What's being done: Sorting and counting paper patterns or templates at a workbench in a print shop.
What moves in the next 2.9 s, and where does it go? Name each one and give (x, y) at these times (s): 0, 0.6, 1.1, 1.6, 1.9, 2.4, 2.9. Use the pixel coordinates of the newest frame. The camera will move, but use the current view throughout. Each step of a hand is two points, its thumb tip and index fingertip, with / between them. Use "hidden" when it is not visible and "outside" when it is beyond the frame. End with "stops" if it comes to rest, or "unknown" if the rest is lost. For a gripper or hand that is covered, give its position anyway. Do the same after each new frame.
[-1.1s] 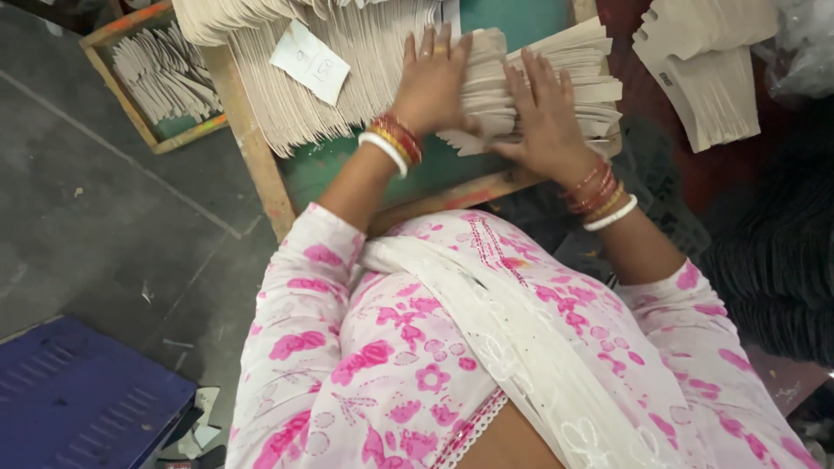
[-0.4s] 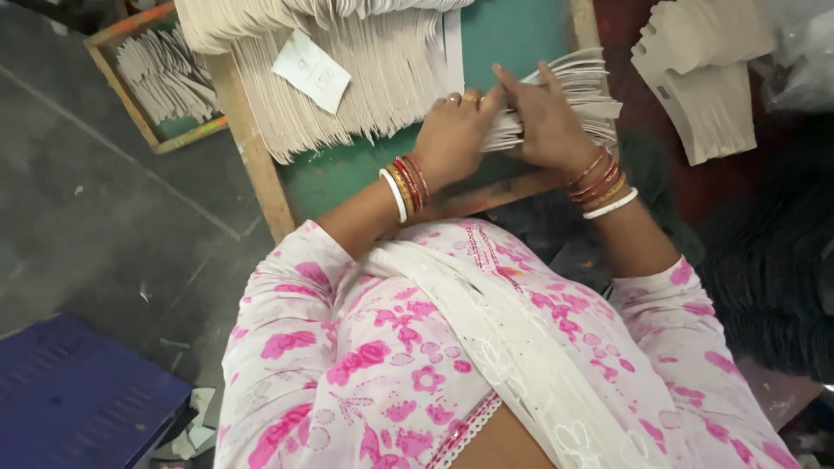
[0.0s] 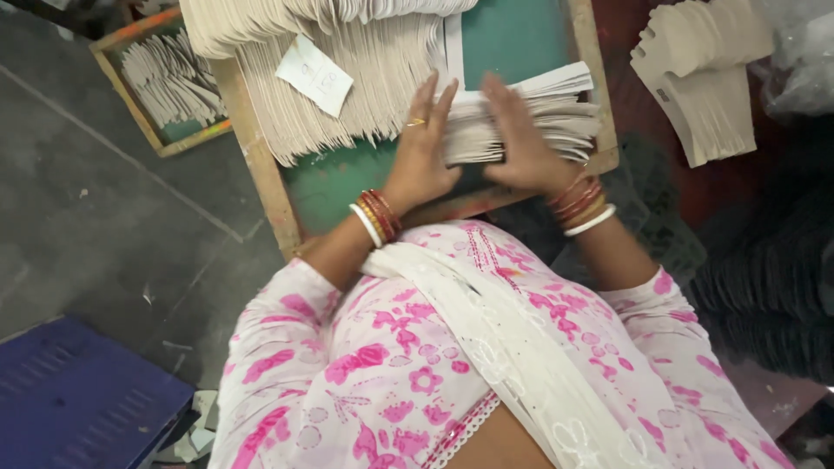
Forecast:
stack of beige paper patterns: (516, 120) (515, 121) (514, 130) (495, 136) (488, 148) (489, 139) (487, 147)
left hand: (462, 169)/(460, 87) (459, 171)/(469, 101) (470, 182)/(469, 112) (449, 178)/(457, 122) (449, 184)/(451, 112) (437, 177)/(455, 121) (446, 197)/(442, 125)
right hand: (489, 170)/(486, 88) (482, 162)/(485, 97) (479, 179)/(487, 104) (544, 150)/(522, 95) (504, 180)/(506, 106) (514, 157)/(507, 96) (519, 169)/(528, 102)

